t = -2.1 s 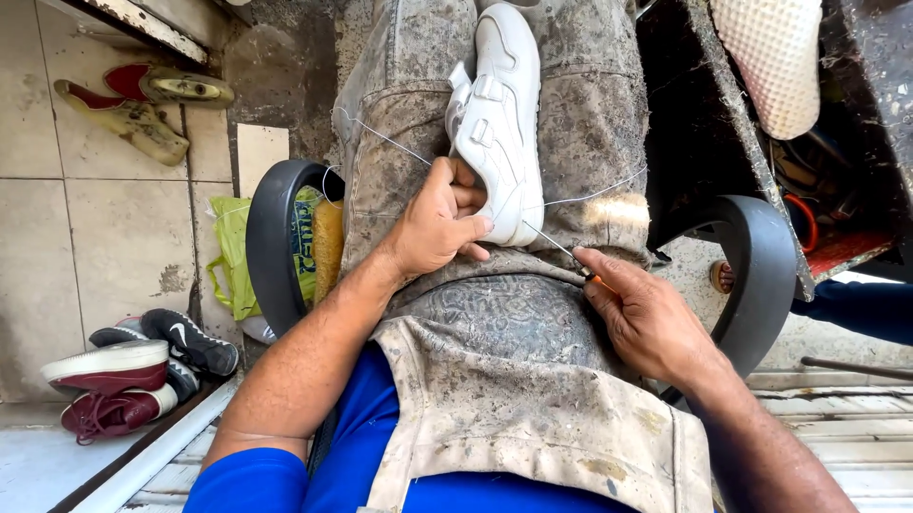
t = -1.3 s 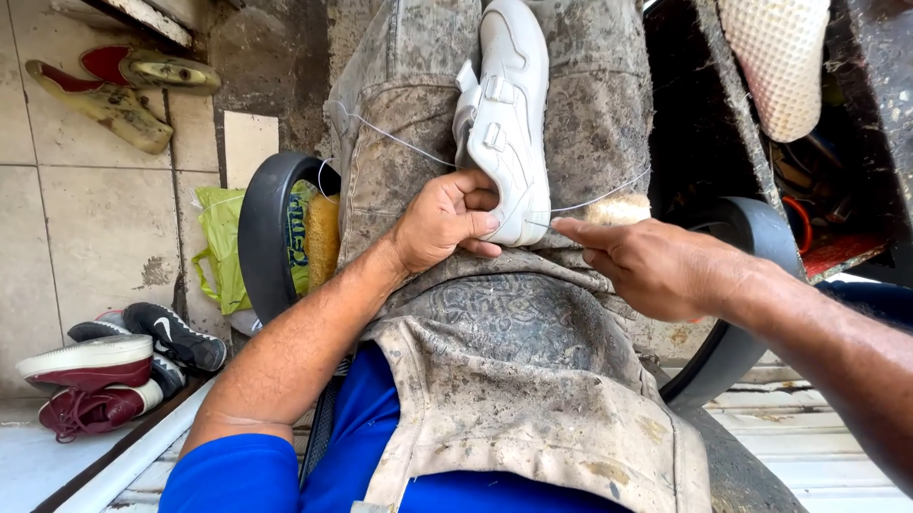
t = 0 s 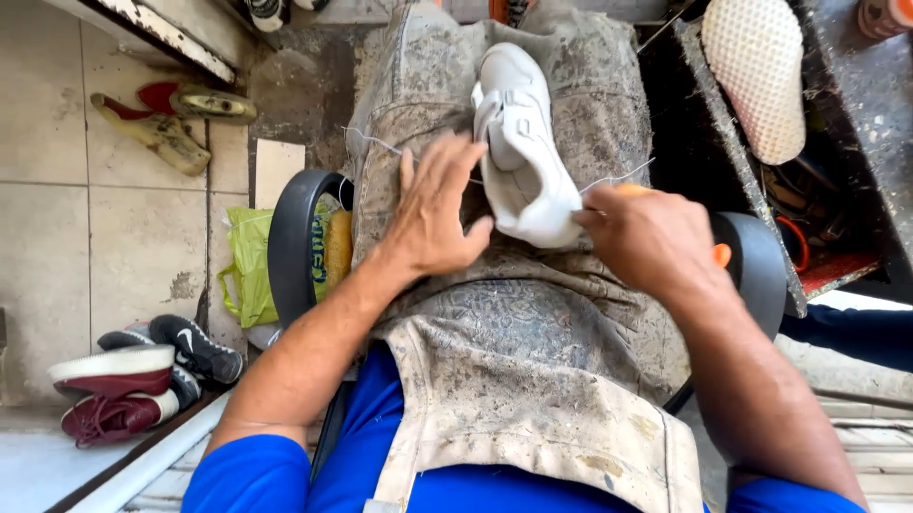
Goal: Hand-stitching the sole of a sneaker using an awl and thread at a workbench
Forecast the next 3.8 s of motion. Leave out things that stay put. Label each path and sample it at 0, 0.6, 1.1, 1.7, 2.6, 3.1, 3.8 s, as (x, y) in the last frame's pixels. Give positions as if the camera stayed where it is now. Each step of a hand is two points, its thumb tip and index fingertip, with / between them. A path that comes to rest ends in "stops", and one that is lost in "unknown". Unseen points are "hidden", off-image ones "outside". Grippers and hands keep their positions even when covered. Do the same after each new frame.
orange-handled awl: (671, 242) (693, 163) (669, 188) (658, 201) (724, 156) (573, 265) (533, 258)
white stitching thread: (382, 144) (385, 175) (420, 182) (391, 186) (394, 195) (385, 200) (395, 190)
left hand: (488, 215)/(485, 149) (537, 206)/(502, 196) (363, 185)/(371, 190) (519, 227)/(500, 217) (551, 243)/(504, 215) (518, 256)/(488, 182) (541, 237)/(511, 160)
right hand: (584, 217)/(586, 214) (604, 169)/(604, 171) (574, 189)/(584, 188) (555, 200)/(570, 198) (564, 210)/(630, 181) (554, 263)/(573, 238) (674, 238)/(666, 201)

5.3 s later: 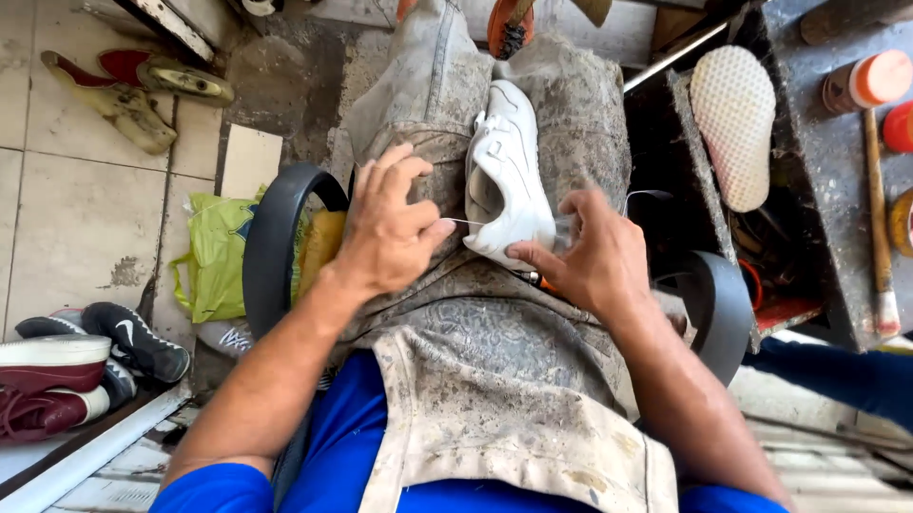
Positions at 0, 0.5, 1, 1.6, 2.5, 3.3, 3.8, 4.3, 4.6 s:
white velcro sneaker: (508, 174) (513, 168) (520, 169) (519, 165) (518, 166) (512, 169) (508, 171) (526, 158) (551, 153)
orange-handled awl: (539, 281) (539, 281) (577, 300) (632, 294) (629, 286) (606, 258) (667, 304) (696, 282) (747, 238)
white stitching thread: (459, 221) (408, 259) (425, 156) stops
left hand: (454, 225)/(432, 225) (329, 278)/(307, 323) (508, 267)/(487, 160) (533, 265)/(520, 184) (535, 268)/(530, 195) (503, 254)/(502, 183) (488, 249)/(491, 176) (515, 232)/(503, 152) (549, 226)/(537, 127)
right hand: (504, 252)/(564, 205) (523, 245)/(564, 215) (568, 312)/(576, 295) (615, 322)/(601, 281) (629, 305)/(606, 272) (590, 281)/(558, 258) (572, 280)/(540, 250) (553, 258)/(552, 241) (584, 228)/(595, 216)

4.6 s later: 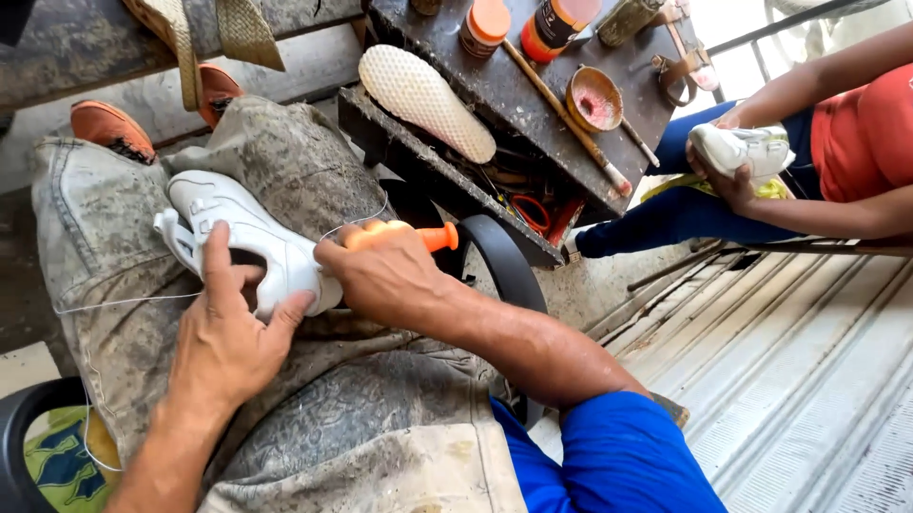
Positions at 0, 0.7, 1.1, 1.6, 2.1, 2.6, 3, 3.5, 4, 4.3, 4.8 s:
white velcro sneaker: (250, 242) (261, 231) (260, 234) (250, 244) (251, 260) (247, 258) (218, 271) (224, 267) (216, 269) (216, 263) (231, 262)
orange-handled awl: (411, 239) (442, 207) (432, 220) (439, 245) (438, 269) (432, 338) (481, 364) (460, 277) (452, 321) (447, 353) (476, 261)
white stitching thread: (126, 301) (162, 315) (255, 287) (140, 377) (147, 380) (123, 389) (121, 390) (127, 386) (137, 377) (116, 384) (145, 368)
left hand: (297, 303)/(218, 227) (30, 383)/(30, 382) (234, 281)/(249, 273) (288, 287)/(305, 291) (287, 317)/(293, 325) (275, 304)/(285, 291) (286, 322)/(260, 293) (298, 317)/(260, 289) (297, 314)/(265, 286) (295, 311)/(267, 287) (301, 316)/(268, 316)
right hand: (341, 279)/(342, 263) (356, 234)/(364, 228) (352, 242)/(359, 236) (350, 262)/(355, 256) (342, 305)/(356, 280) (378, 290)/(373, 264) (402, 367)/(399, 326) (378, 281)/(378, 279) (376, 268)/(365, 260) (406, 346)/(390, 314) (357, 244)/(338, 165)

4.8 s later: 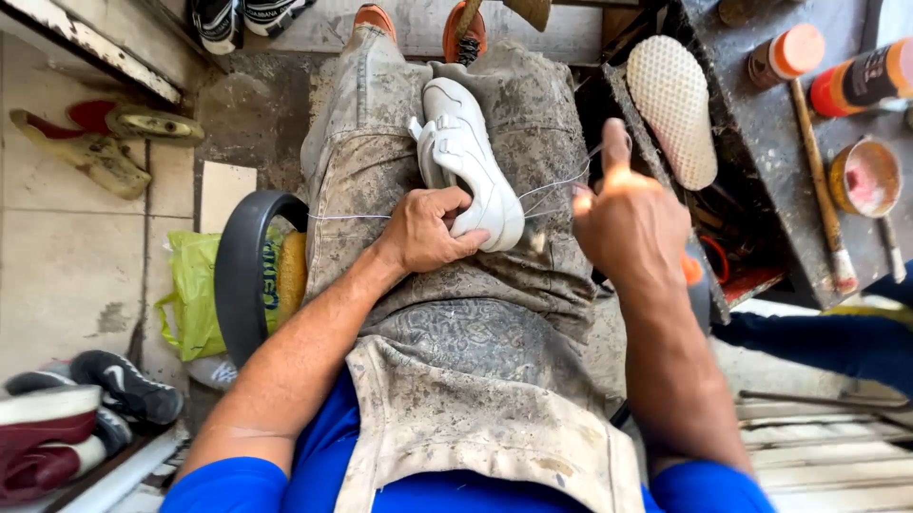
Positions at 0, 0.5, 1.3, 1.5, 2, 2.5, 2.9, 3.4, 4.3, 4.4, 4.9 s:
white velcro sneaker: (468, 162) (447, 165) (465, 157) (468, 162) (458, 158) (479, 151) (483, 150) (479, 150) (471, 154) stops
orange-handled awl: (682, 262) (691, 316) (524, 245) (539, 262) (577, 306) (587, 301) (582, 301) (581, 304) (574, 262) (572, 262) hidden
white stitching thread: (351, 217) (599, 240) (310, 261) (312, 283) (362, 200) stops
left hand: (481, 236)/(458, 222) (436, 253)/(418, 216) (62, 309)/(51, 341) (32, 368)/(11, 388) (421, 256)/(414, 184) (506, 246)/(499, 186) (505, 240)/(493, 188) (502, 243)/(492, 190) (489, 225)/(501, 192) stops
right hand: (576, 196)/(598, 119) (704, 256)/(705, 239) (477, 251)/(532, 232) (487, 243)/(533, 243) (568, 327)/(576, 289) (583, 321)/(590, 283) (577, 318)/(582, 284) (575, 321)/(579, 284) (563, 264)/(539, 237) (559, 260)/(535, 235) (543, 263)/(514, 235)

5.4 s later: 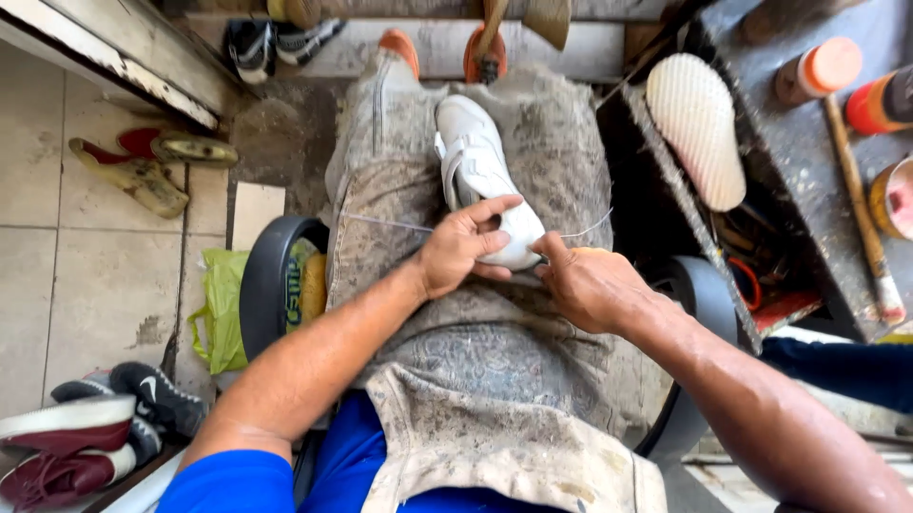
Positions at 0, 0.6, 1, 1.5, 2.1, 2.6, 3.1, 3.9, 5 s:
white velcro sneaker: (482, 177) (515, 168) (513, 168) (516, 162) (499, 161) (498, 154) (504, 160) (510, 160) (513, 164)
orange-handled awl: hidden (710, 192) (707, 200) (708, 201) (703, 224) (695, 230) (816, 236) (568, 321) (568, 321)
white stitching thread: (388, 222) (367, 206) (491, 184) (364, 205) (392, 225) (393, 234) (395, 193) (397, 193) (392, 204)
left hand: (515, 238)/(521, 196) (481, 191)/(506, 125) (436, 184)/(437, 184) (526, 206)/(535, 192) (567, 243)/(549, 206) (569, 231)/(547, 206) (557, 234)/(535, 203) (561, 232)/(534, 192) (564, 247)/(503, 221)
right hand: (545, 262)/(544, 247) (597, 186)/(603, 187) (601, 189)/(611, 188) (601, 198)/(607, 191) (593, 197)/(603, 196) (596, 193)/(602, 192) (619, 234)/(678, 232) (732, 199)/(734, 172) (711, 183)/(724, 192)

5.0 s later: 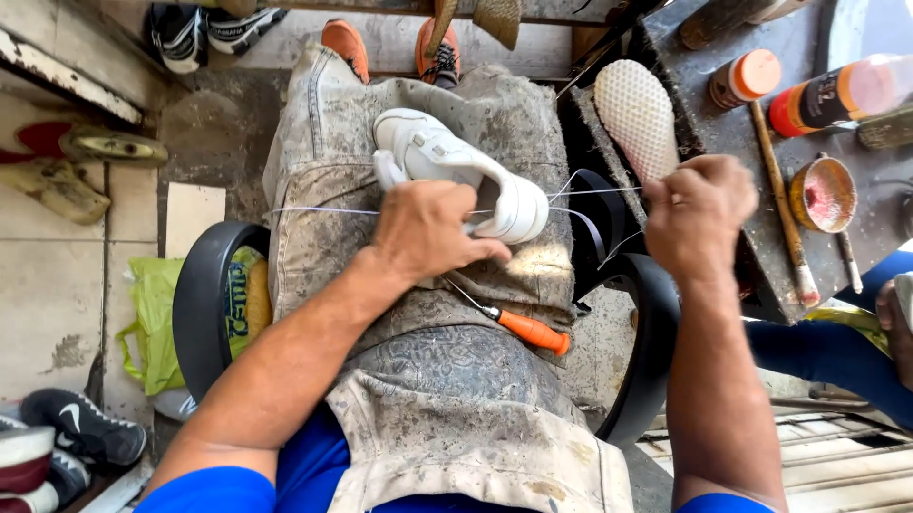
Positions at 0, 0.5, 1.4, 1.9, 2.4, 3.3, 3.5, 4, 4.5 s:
orange-handled awl: (519, 323) (519, 323) (519, 323) (527, 329) (581, 310) (583, 300) (591, 290) (572, 268) (563, 263)
white stitching thread: (335, 209) (386, 194) (302, 221) (352, 172) stops
left hand: (512, 253)/(451, 228) (257, 187)/(243, 220) (52, 211)/(29, 229) (524, 251)/(504, 156) (510, 246)/(489, 183) (512, 247)/(492, 188) (512, 247)/(493, 190) (491, 242)/(497, 175) (489, 239)/(490, 174)
right hand: (647, 186)/(659, 194) (679, 186)/(705, 163) (505, 232)/(549, 205) (530, 344)/(531, 324) (571, 321)/(566, 286) (588, 304)/(568, 282) (595, 289)/(569, 263) (585, 275)/(551, 242) (556, 269)/(530, 250)

